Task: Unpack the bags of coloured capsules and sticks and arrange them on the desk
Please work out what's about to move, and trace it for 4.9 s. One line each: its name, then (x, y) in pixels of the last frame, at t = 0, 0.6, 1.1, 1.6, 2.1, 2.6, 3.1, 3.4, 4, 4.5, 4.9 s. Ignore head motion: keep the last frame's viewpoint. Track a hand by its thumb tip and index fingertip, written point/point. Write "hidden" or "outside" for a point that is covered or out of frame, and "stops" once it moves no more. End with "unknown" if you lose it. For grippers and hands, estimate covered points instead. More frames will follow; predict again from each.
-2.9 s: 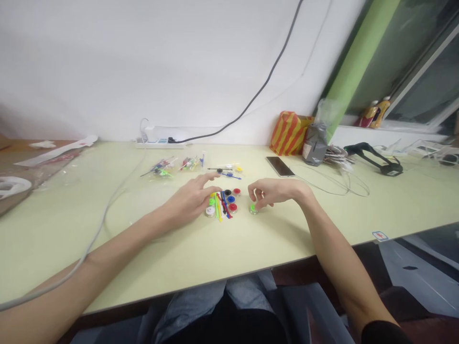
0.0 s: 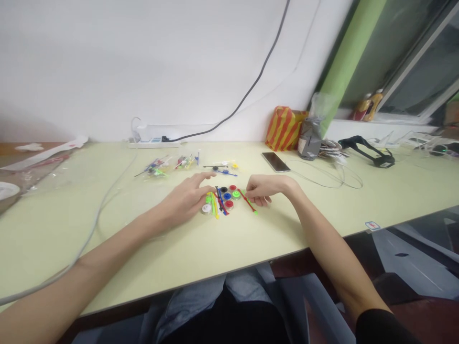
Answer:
yellow capsule: (234, 165) (234, 165) (234, 165) (238, 165) (243, 165) (207, 182) (208, 189) (208, 187) (205, 187) (206, 187) (200, 189)
yellow stick: (232, 167) (232, 167) (232, 167) (238, 165) (244, 162) (209, 176) (211, 182) (211, 177) (207, 179) (209, 178) (224, 172)
left hand: (205, 195)/(218, 195) (206, 195)/(218, 194) (205, 194)/(217, 194) (205, 195)/(217, 195) (205, 185)/(213, 172) (210, 188)/(210, 186) (212, 196)/(206, 196) (212, 194)/(211, 190) (209, 193)/(207, 191) (212, 194)/(207, 193) (208, 191)/(203, 191)
right hand: (249, 200)/(257, 204) (246, 203)/(256, 206) (244, 191)/(250, 196) (234, 165)/(235, 164) (242, 162)/(242, 163) (207, 187)/(210, 183) (209, 191)/(212, 192) (209, 186)/(212, 188) (206, 185)/(210, 187) (206, 183)/(211, 186) (220, 169)/(227, 172)

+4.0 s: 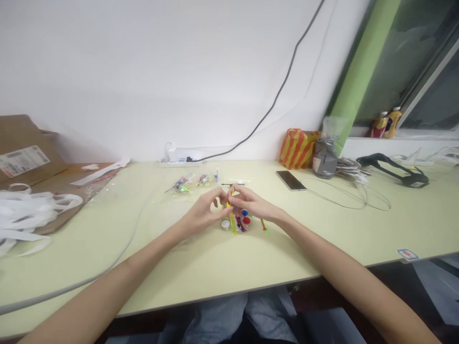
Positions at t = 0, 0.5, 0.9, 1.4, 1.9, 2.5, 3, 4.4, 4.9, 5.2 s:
yellow capsule: (229, 203) (230, 202) (224, 203) (229, 208) (231, 208) (232, 209) (231, 206) (258, 217) stops
yellow stick: (231, 195) (232, 194) (245, 189) (272, 209) (268, 216) stops
right hand: (229, 200)/(231, 202) (229, 198)/(232, 201) (241, 187)/(246, 188) (265, 214)/(267, 204) (268, 211)/(263, 205) (260, 206)/(259, 203) (235, 208)/(236, 206) (261, 220)/(258, 222) (258, 220)/(256, 221) (256, 219)/(255, 216)

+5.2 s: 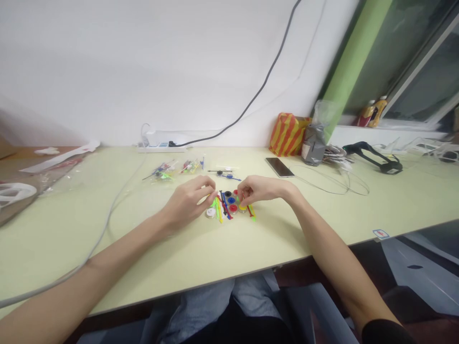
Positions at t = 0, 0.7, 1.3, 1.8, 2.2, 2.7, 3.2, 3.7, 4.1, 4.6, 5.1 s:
blue capsule: (229, 177) (229, 177) (230, 176) (235, 173) (221, 175) (204, 183) (214, 188) (200, 184) (204, 189) stops
blue stick: (232, 179) (232, 179) (229, 176) (231, 174) (216, 172) (200, 176) (216, 177) (248, 176) (254, 198) (253, 204) (252, 207)
left hand: (215, 193)/(216, 199) (214, 193)/(214, 199) (214, 193)/(214, 200) (214, 193)/(213, 201) (213, 188)/(215, 179) (214, 187)/(210, 189) (217, 193)/(219, 187) (205, 186)/(205, 189) (208, 190)/(206, 194) stops
right hand: (242, 208)/(242, 204) (234, 177)/(236, 179) (232, 179)/(231, 177) (237, 172)/(236, 174) (222, 174)/(223, 177) (213, 183)/(214, 181) (216, 184)/(222, 181) (241, 174)/(249, 179) (249, 194)/(257, 199) (246, 196)/(255, 203) (247, 198)/(255, 204)

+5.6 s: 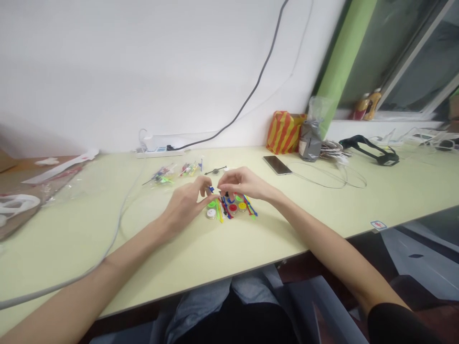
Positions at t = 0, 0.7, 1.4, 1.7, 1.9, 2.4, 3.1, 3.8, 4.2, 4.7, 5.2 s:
blue capsule: (212, 189) (250, 181) (251, 190) stops
black capsule: (215, 171) (215, 171) (215, 171) (215, 171) (215, 171) (215, 171) (207, 181) (195, 208) (194, 226) (187, 236) (211, 183)
black stick: (215, 170) (215, 170) (215, 170) (215, 170) (215, 170) (211, 172) (206, 178) (201, 206) (197, 224) (186, 232) (207, 179)
left hand: (218, 195)/(211, 187) (212, 192)/(210, 178) (211, 193)/(216, 179) (211, 193)/(216, 179) (211, 192)/(216, 179) (197, 185)/(202, 171) (210, 186)/(212, 187) (198, 177)/(204, 177) (196, 176)/(202, 176) (195, 177)/(201, 175) (202, 179)/(209, 188)
right hand: (219, 189)/(220, 191) (250, 184)/(252, 184) (255, 193)/(253, 191) (254, 191)/(253, 190) (253, 183)/(252, 185) (218, 171)/(216, 169) (213, 184)/(212, 185) (205, 198)/(203, 194) (196, 222)/(196, 211) (189, 236)/(196, 233) (210, 185)/(218, 186)

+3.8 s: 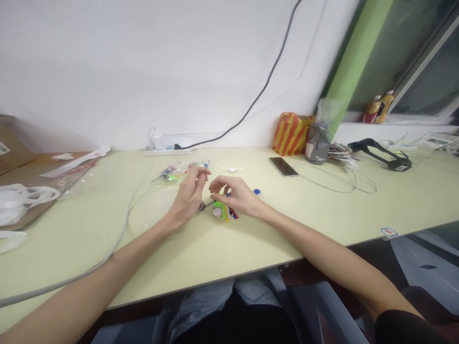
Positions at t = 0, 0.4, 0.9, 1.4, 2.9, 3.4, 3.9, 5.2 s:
black capsule: (202, 206) (199, 224) (193, 233) (217, 182) (216, 196) (215, 194) (217, 193) (266, 201)
black stick: (207, 204) (202, 222) (192, 229) (214, 178) (233, 181) (256, 201) (252, 207) (252, 207)
left hand: (205, 175)/(211, 176) (203, 175)/(209, 174) (203, 175)/(208, 174) (209, 177)/(215, 187) (223, 197)/(216, 202) (221, 196)/(216, 200) (224, 196)/(219, 193) (221, 192)/(220, 170)
right hand: (211, 196)/(209, 193) (202, 220)/(202, 209) (194, 233)/(202, 231) (217, 184)/(225, 185) (230, 184)/(241, 185) (251, 192)/(258, 198) (249, 187)/(256, 195) (270, 201)/(272, 201)

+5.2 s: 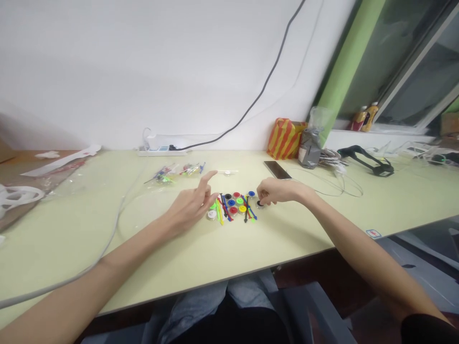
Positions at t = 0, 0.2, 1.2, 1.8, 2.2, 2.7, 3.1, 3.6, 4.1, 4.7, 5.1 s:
white capsule: (227, 173) (227, 173) (227, 173) (230, 170) (232, 167) (223, 189) (217, 193) stops
white stick: (228, 171) (228, 171) (228, 171) (232, 167) (235, 163) (228, 186) (243, 192) (246, 200) stops
left hand: (217, 194)/(216, 173) (216, 194)/(217, 173) (216, 195)/(218, 175) (211, 195)/(217, 194) (213, 191)/(213, 186) (224, 201)/(222, 189) (219, 197)/(217, 192) stops
right hand: (264, 204)/(266, 204) (262, 202)/(263, 203) (262, 198)/(260, 198) (229, 169)/(228, 170) (234, 169)/(239, 167) (227, 194)/(229, 191) (242, 199)/(243, 200) (250, 207)/(247, 209) (251, 205)/(248, 208) (254, 203)/(250, 206) (255, 203)/(251, 205)

